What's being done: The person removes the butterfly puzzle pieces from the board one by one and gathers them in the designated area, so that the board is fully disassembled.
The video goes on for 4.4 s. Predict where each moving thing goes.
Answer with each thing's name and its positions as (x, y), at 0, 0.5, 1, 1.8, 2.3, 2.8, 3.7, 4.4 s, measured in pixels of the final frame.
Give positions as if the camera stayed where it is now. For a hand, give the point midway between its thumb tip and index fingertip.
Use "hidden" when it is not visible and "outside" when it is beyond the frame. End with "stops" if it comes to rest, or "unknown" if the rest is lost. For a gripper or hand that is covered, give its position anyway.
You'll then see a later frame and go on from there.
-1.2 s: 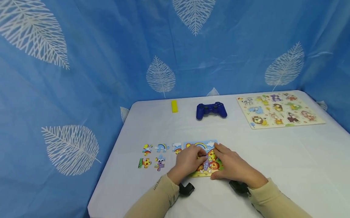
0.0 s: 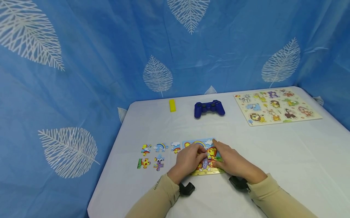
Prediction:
yellow upper wing puzzle piece: (212, 153) (213, 153) (195, 149) (175, 158) (176, 158) (177, 159) hidden hidden
left hand: (208, 154) (209, 154) (191, 150) (171, 160) (172, 159) (180, 160) (192, 168) (192, 169)

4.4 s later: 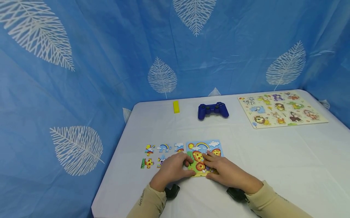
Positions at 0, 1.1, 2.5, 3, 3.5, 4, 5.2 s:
green corner puzzle piece: (194, 168) (193, 167) (196, 167) (194, 165) (164, 172) (144, 182) (144, 181)
left hand: (196, 170) (196, 169) (197, 167) (194, 166) (163, 175) (143, 183) (172, 171)

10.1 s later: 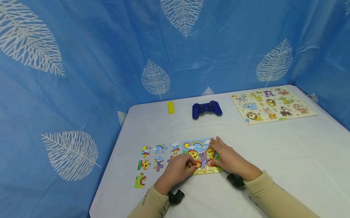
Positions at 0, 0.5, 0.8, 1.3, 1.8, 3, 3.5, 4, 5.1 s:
purple butterfly body puzzle piece: (202, 165) (203, 165) (202, 165) (202, 164) (202, 164) (202, 163) (197, 162) (162, 174) (158, 178)
left hand: (197, 167) (197, 167) (197, 167) (197, 167) (198, 166) (197, 164) (192, 165) (158, 175) (153, 179)

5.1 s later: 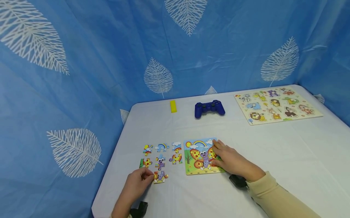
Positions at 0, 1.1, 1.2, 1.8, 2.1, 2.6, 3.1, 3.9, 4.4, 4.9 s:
left hand: (155, 177) (177, 169) (189, 169) (212, 164) (210, 163) (211, 163) (210, 162) (213, 169) stops
right hand: (212, 155) (213, 155) (212, 155) (213, 155) (214, 154) (216, 150) stops

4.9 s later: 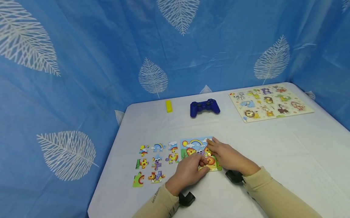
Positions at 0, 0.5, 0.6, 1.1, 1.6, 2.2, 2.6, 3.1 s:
orange lower wing puzzle piece: (211, 162) (211, 162) (211, 162) (211, 162) (211, 162) (188, 169) (173, 171) hidden
left hand: (209, 167) (209, 167) (209, 167) (209, 168) (209, 167) (186, 174) (172, 177) unknown

